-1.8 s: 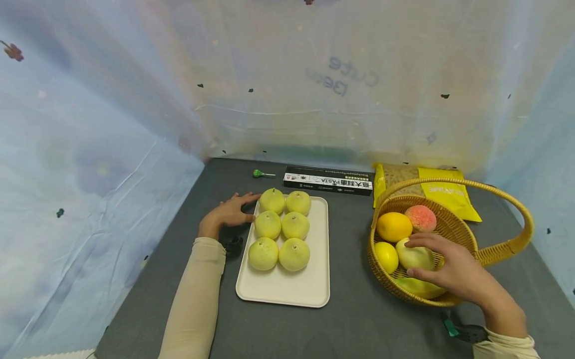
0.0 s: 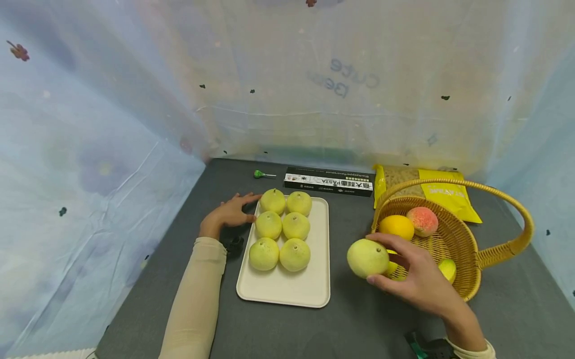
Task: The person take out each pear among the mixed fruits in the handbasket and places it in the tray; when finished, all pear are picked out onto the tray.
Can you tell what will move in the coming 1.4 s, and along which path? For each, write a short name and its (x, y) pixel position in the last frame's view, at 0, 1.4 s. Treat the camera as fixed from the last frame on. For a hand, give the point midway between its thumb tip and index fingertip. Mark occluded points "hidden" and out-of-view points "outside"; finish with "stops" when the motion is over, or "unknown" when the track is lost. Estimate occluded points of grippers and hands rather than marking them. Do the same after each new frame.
pale yellow-green pear: (367, 258) (273, 287)
right hand: (364, 261) (266, 293)

